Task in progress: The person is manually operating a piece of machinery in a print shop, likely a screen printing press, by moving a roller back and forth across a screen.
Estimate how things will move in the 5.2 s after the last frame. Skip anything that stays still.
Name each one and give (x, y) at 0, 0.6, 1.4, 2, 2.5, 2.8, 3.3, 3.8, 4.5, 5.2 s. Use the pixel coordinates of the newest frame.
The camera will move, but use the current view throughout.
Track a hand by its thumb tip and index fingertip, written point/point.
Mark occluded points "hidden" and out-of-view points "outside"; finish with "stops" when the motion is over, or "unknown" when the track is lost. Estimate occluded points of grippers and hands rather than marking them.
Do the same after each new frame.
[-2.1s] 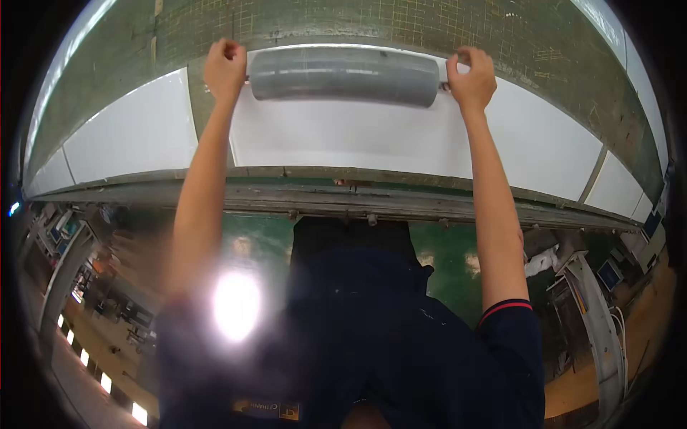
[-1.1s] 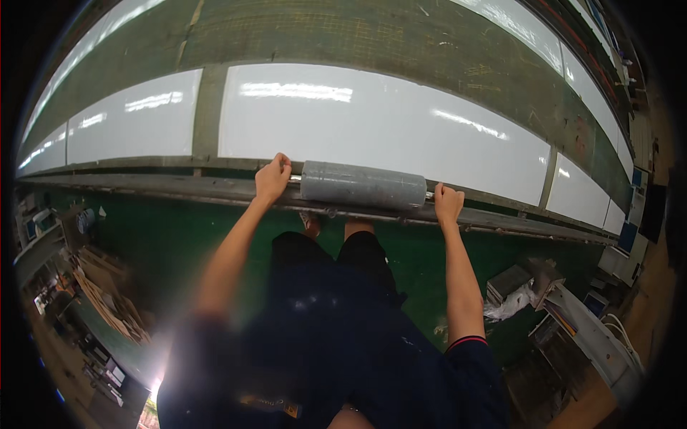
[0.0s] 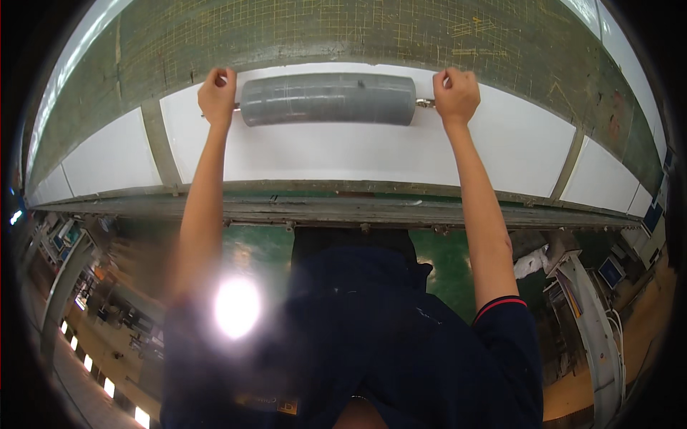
gray roller with metal handles: (327, 99) (335, 183) (412, 128) (413, 117) (402, 192) (432, 189) (483, 161) (494, 93) (463, 193) (532, 200)
left hand: (231, 70)/(228, 77) (255, 170)/(257, 179) (312, 78)/(305, 94) (320, 71)/(312, 84) (327, 176)/(322, 187) (362, 175)/(352, 187) (420, 122)/(411, 129) (424, 28)/(417, 37) (401, 176)/(391, 186) (494, 183)/(483, 193)
right hand: (443, 72)/(445, 82) (422, 175)/(427, 184) (499, 118)/(501, 124) (500, 109)/(501, 114) (472, 186)/(471, 190) (498, 187)/(496, 193) (540, 159)/(538, 166) (556, 89)/(555, 101) (519, 188)/(517, 193) (566, 195)/(562, 203)

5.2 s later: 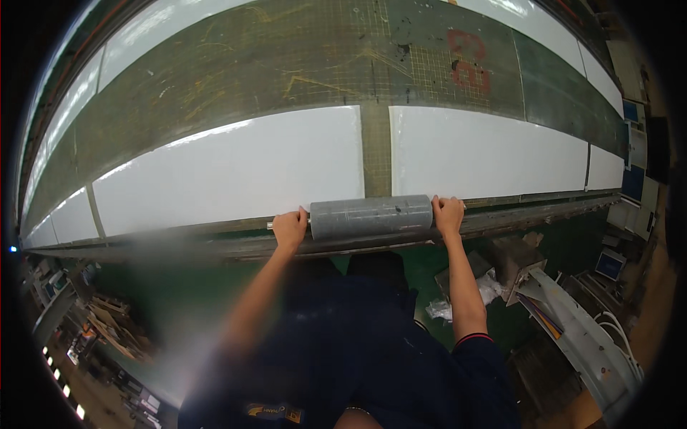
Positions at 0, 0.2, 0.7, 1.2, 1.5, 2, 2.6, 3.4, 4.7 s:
gray roller with metal handles: (371, 217) (370, 196) (362, 104) (367, 198) (364, 215) (424, 204) (441, 118) (444, 193) (495, 144)
left hand: (303, 209)/(298, 223) (291, 183)/(289, 199) (287, 80)/(279, 87) (292, 192)/(289, 197) (295, 212)/(291, 220) (362, 199)/(353, 207) (373, 79)/(362, 85) (383, 188)/(380, 190) (441, 108)/(430, 114)
right hand: (437, 196)/(440, 208) (443, 176)/(443, 185) (439, 74)/(439, 83) (438, 179)/(438, 185) (431, 196)/(434, 201) (479, 190)/(480, 200) (505, 105)/(504, 112) (499, 179)/(497, 183) (537, 131)/(537, 136)

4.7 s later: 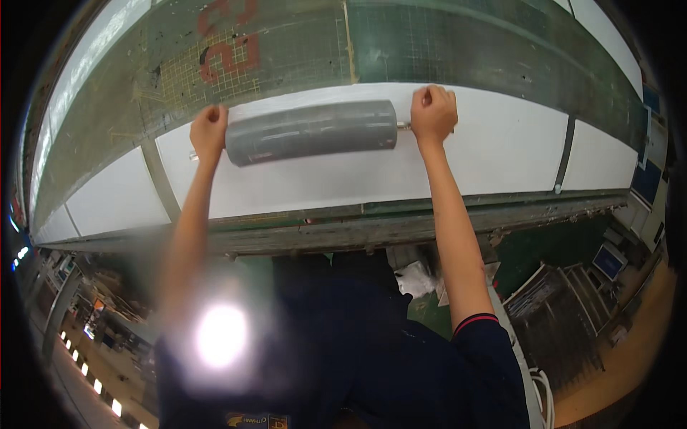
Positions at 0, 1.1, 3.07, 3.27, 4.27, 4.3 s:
gray roller with metal handles: (311, 130) (324, 200) (418, 185) (417, 200) (479, 118) (478, 108)
left hand: (224, 107)/(219, 116) (247, 187)/(245, 195) (328, 162)/(325, 172) (330, 186)/(328, 191) (391, 75)/(374, 77) (389, 55)/(369, 57)
right hand: (423, 90)/(424, 100) (411, 186)/(414, 189) (497, 164)/(495, 168) (492, 186)/(490, 189) (542, 106)/(540, 112) (543, 93)/(541, 98)

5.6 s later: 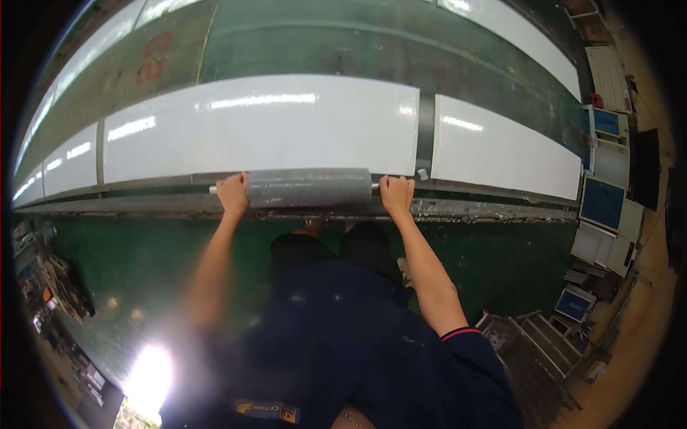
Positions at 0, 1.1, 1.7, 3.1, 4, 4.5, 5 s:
gray roller with metal handles: (309, 188) (412, 140) (412, 104) (452, 197) (453, 119) (450, 181) (475, 204)
left hand: (244, 173)/(243, 183) (340, 107)/(337, 117) (346, 59)/(337, 66) (401, 171)/(397, 182) (387, 73)/(382, 70) (388, 153)/(386, 151) (432, 184)/(419, 189)
right hand: (386, 177)/(389, 186) (472, 138)/(472, 143) (479, 98)/(475, 104) (496, 193)/(496, 202) (504, 114)/(503, 120) (497, 178)/(496, 182) (512, 195)/(510, 204)

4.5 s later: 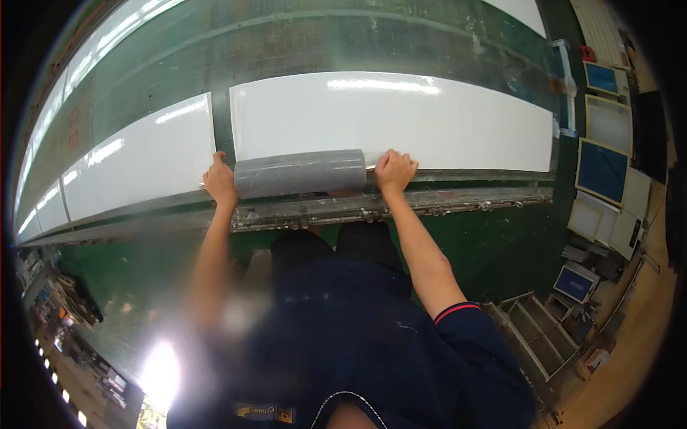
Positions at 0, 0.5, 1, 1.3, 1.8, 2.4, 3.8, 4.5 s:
gray roller with metal handles: (301, 173) (352, 194) (390, 130) (380, 81) (388, 168) (441, 183) (449, 175) (504, 181)
left hand: (220, 158)/(222, 156) (277, 181)/(266, 187) (297, 94)/(290, 103) (299, 42)/(290, 50) (308, 148)/(308, 157) (383, 169)/(373, 184) (384, 157)/(377, 165) (466, 163)/(458, 175)
right hand: (386, 155)/(387, 161) (424, 175)/(428, 186) (462, 116)/(464, 121) (456, 62)/(456, 69) (456, 154)/(457, 158) (492, 172)/(493, 182) (497, 166)/(497, 167) (538, 174)/(536, 181)

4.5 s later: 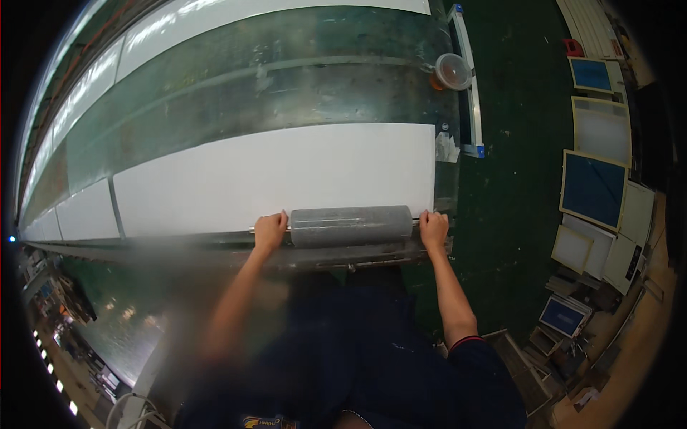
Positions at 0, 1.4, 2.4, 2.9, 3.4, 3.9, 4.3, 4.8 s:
gray roller with metal handles: (351, 226) (349, 210) (385, 162) (371, 191) (362, 223) (421, 257) (467, 259) (509, 211)
left hand: (284, 212)/(281, 225) (286, 208)/(285, 215) (307, 114)/(306, 125) (302, 150)/(297, 169) (299, 193)/(288, 204) (364, 259)/(353, 268) (431, 300)/(416, 291) (480, 232)/(465, 231)
right hand: (424, 210)/(426, 219) (418, 195)/(419, 200) (463, 156)/(461, 162) (442, 174)/(441, 180) (416, 214)/(414, 218) (470, 249)/(463, 246) (508, 244)/(501, 237) (535, 203)/(533, 198)

